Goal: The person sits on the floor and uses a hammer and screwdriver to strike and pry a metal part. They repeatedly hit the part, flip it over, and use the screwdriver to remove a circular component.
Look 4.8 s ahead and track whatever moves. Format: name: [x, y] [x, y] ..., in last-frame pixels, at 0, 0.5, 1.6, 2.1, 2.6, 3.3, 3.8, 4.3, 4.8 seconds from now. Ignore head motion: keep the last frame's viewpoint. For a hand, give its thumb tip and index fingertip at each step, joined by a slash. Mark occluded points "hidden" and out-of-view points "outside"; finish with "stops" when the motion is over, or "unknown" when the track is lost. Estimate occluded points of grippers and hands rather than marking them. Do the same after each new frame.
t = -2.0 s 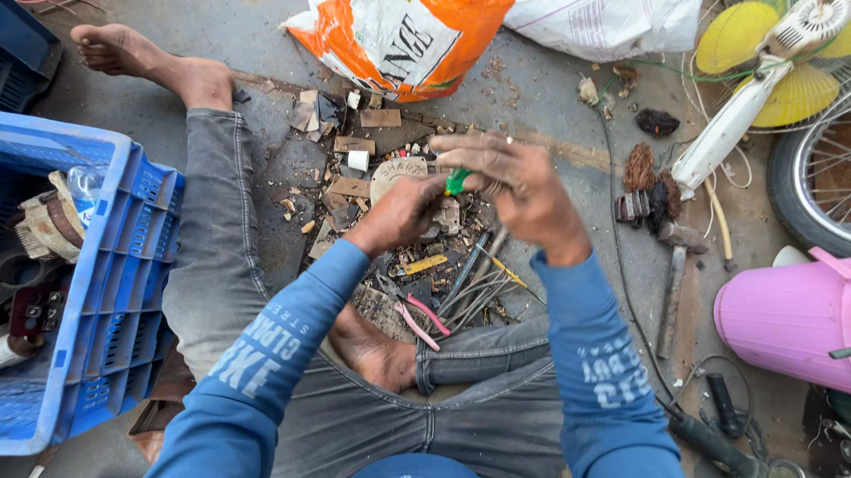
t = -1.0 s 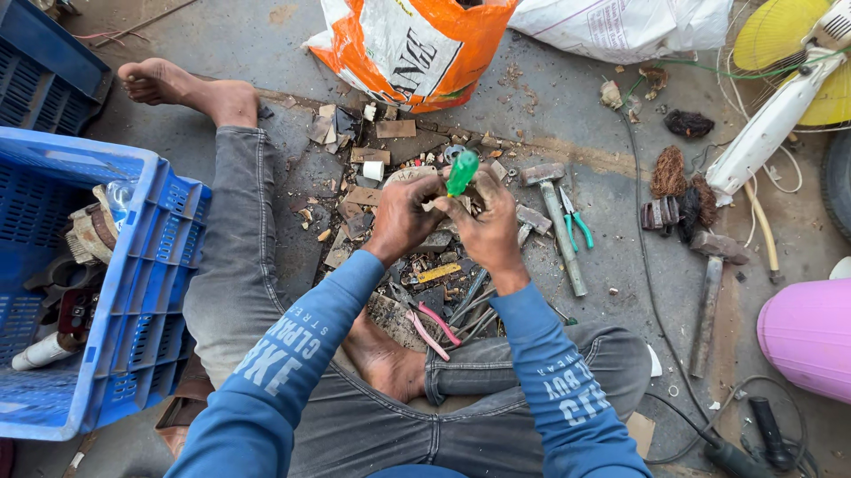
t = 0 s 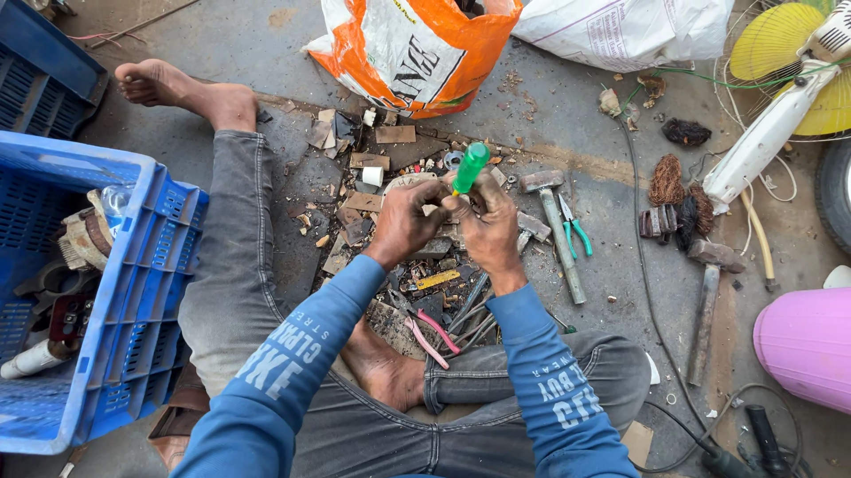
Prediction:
green-handled screwdriver with yellow shaft: [463, 182] [455, 182] [387, 199] [321, 183] [361, 193] [483, 197] [469, 213] [467, 223] [458, 211]
beige square metal pump motor: [410, 186] [410, 186] [410, 186] [410, 186] [410, 186] [418, 204] [416, 191] [433, 201] [443, 196]
left hand: [451, 211]/[448, 196] [450, 212]/[442, 197] [411, 216]/[405, 207] [361, 193]/[352, 193] [380, 210]/[376, 201] [408, 245]/[389, 169] [425, 230]/[377, 170] [440, 245]/[401, 178] [448, 239]/[411, 178]
right hand: [447, 200]/[450, 182] [443, 196]/[446, 180] [435, 223]/[426, 210] [549, 236]/[546, 232] [342, 211]/[339, 127] [496, 188]/[533, 137] [482, 208]/[520, 166] [482, 216]/[521, 175] [468, 208]/[508, 174]

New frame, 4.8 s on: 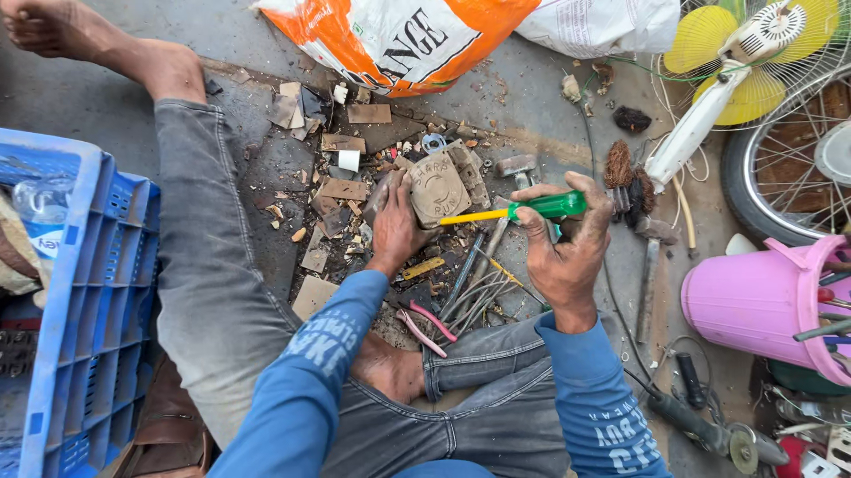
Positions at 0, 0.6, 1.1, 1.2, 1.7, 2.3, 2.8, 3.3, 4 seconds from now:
green-handled screwdriver with yellow shaft: [508, 212] [538, 196] [547, 203] [543, 222] [537, 252] [528, 208] [523, 207] [528, 204] [521, 219]
beige square metal pump motor: [443, 186] [448, 178] [465, 180] [470, 173] [464, 168] [432, 177] [422, 181] stops
left hand: [446, 229]/[408, 166] [448, 215]/[460, 197] [480, 175]/[455, 124] [479, 178]/[456, 127] [465, 199]/[437, 145] [441, 222]/[452, 207] [444, 224]/[447, 218] [443, 223]/[449, 220] [447, 233]/[452, 226]
right hand: [518, 209]/[566, 176] [557, 188]/[601, 170] [566, 207]/[602, 192] [555, 234]/[586, 223] [546, 272]/[591, 260] [549, 203]/[579, 170] [541, 197]/[575, 165] [548, 194]/[586, 167] [531, 212]/[563, 187]

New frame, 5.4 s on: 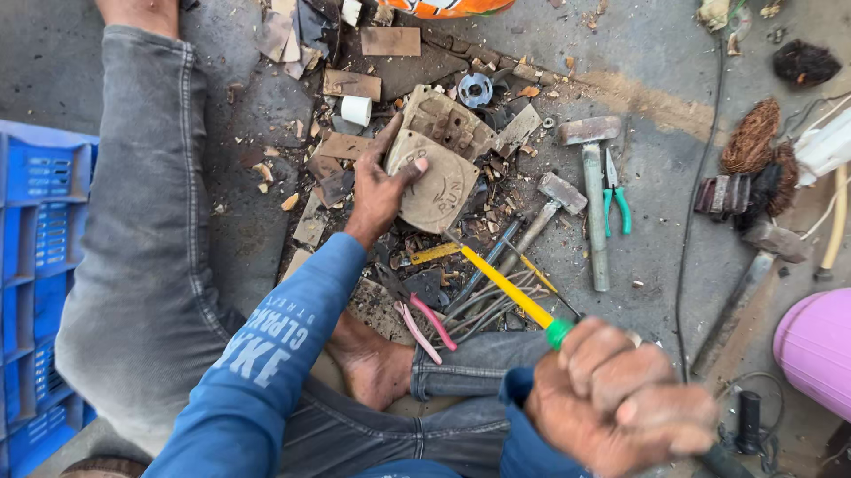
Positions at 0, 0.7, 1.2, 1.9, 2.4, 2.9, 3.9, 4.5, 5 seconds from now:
green-handled screwdriver with yellow shaft: [539, 315] [561, 307] [550, 321] [544, 303] [533, 298] [543, 294] [531, 306] [513, 290] [521, 285]
beige square metal pump motor: [436, 162] [440, 161] [405, 172] [385, 166] [388, 165] [391, 164] [378, 185] [393, 165] [388, 169]
right hand: [692, 441]/[640, 411] [699, 398]/[679, 377] [574, 365]/[563, 313] [574, 345]/[563, 314] [568, 355]/[557, 314] [608, 370]/[576, 308] [555, 336]/[563, 294] [551, 347]/[556, 313] [600, 357]/[566, 295]

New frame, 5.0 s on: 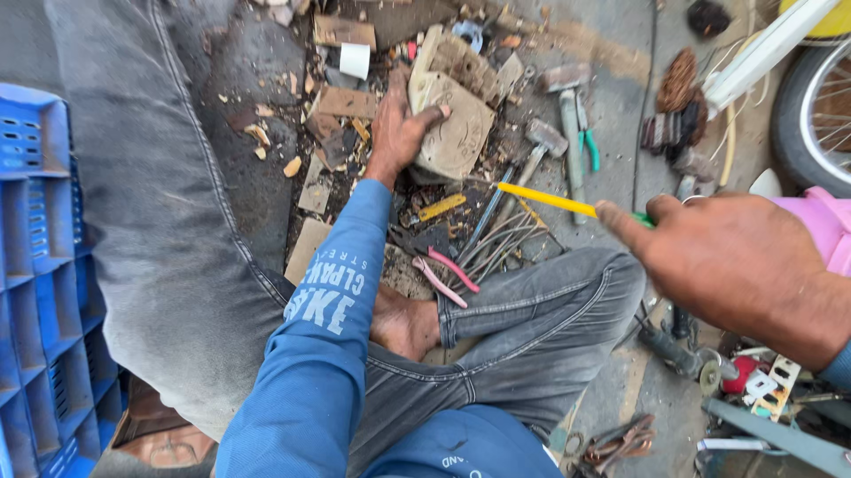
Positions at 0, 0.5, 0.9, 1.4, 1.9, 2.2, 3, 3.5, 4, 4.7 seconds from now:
green-handled screwdriver with yellow shaft: [578, 207] [592, 223] [602, 218] [601, 208] [608, 207] [605, 198] [617, 197] [625, 196] [596, 180] [611, 168]
beige square metal pump motor: [452, 108] [452, 109] [452, 109] [451, 109] [452, 111] [454, 111] [502, 130] [522, 128] stops
left hand: [447, 107]/[408, 63] [447, 111]/[418, 76] [447, 108]/[422, 71] [448, 107]/[418, 69] [449, 105]/[419, 64] [450, 106]/[425, 66] [535, 198]/[556, 172] [553, 194]/[554, 174] [564, 191]/[566, 167] [553, 188]/[560, 165]
right hand: [668, 250]/[621, 208] [638, 252]/[625, 220] [646, 250]/[639, 207] [630, 235]/[614, 208] [633, 227]/[650, 195] [655, 232]/[649, 201] [618, 219]/[622, 204] [699, 266]/[779, 211] [598, 205]/[627, 186] [623, 189]/[637, 175]

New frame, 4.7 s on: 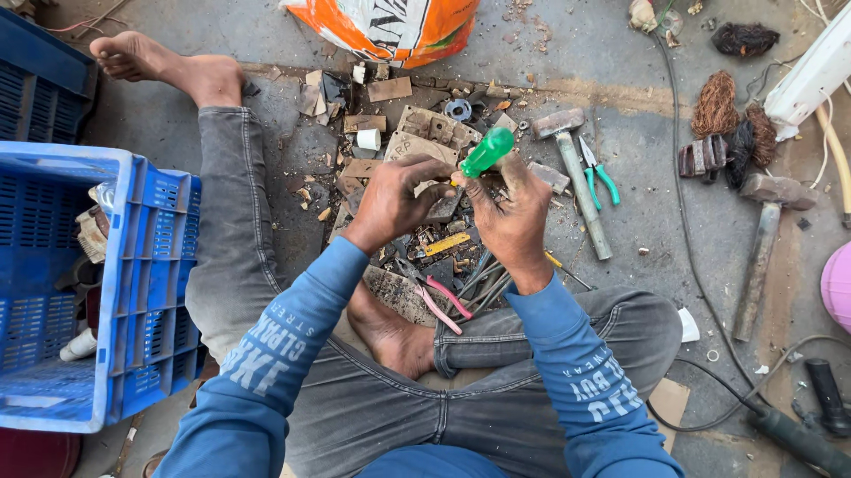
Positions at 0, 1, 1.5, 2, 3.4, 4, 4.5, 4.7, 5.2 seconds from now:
green-handled screwdriver with yellow shaft: [473, 165] [473, 173] [478, 179] [497, 181] [478, 192] [541, 209] [549, 210] [570, 204] [587, 202]
left hand: [448, 192]/[448, 173] [436, 205]/[442, 194] [437, 207]/[442, 193] [438, 207]/[447, 195] [455, 209]/[453, 191] [429, 203]/[434, 197] [442, 207]/[437, 181] [444, 210]/[419, 194] [438, 203]/[435, 188]
right hand: [458, 173]/[472, 162] [458, 178]/[471, 165] [458, 183]/[473, 170] [475, 184]/[487, 171] [461, 194]/[464, 183] [532, 212]/[525, 198] [539, 216]/[536, 201] [560, 211]/[556, 198] [580, 210]/[576, 195]

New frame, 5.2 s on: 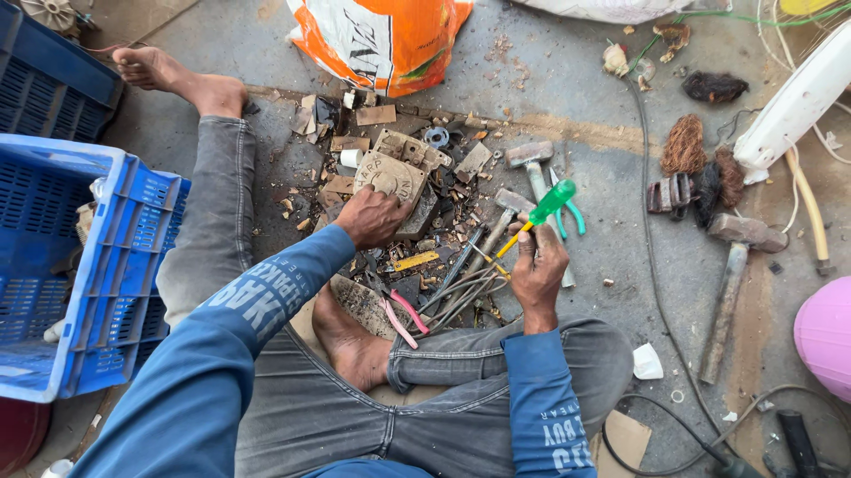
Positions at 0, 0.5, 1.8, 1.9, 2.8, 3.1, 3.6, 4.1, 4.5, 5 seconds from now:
green-handled screwdriver with yellow shaft: [531, 223] [587, 231] [532, 211] stops
left hand: [402, 218]/[402, 204] [403, 209]/[400, 204] [394, 223]/[392, 210] [409, 221]/[384, 215] [409, 225]/[374, 217] [405, 203]/[393, 209] [413, 212]/[377, 153] [398, 218]/[384, 164] [399, 212]/[338, 156] [397, 205]/[357, 160]
right hand: [523, 229]/[521, 216] [580, 230]/[576, 214] [534, 224]/[555, 216] [530, 222]/[551, 213] [514, 219]/[530, 212] [512, 220]/[527, 214] [503, 222]/[518, 213] [502, 224]/[517, 215] [502, 229]/[518, 219] [520, 255]/[521, 250]

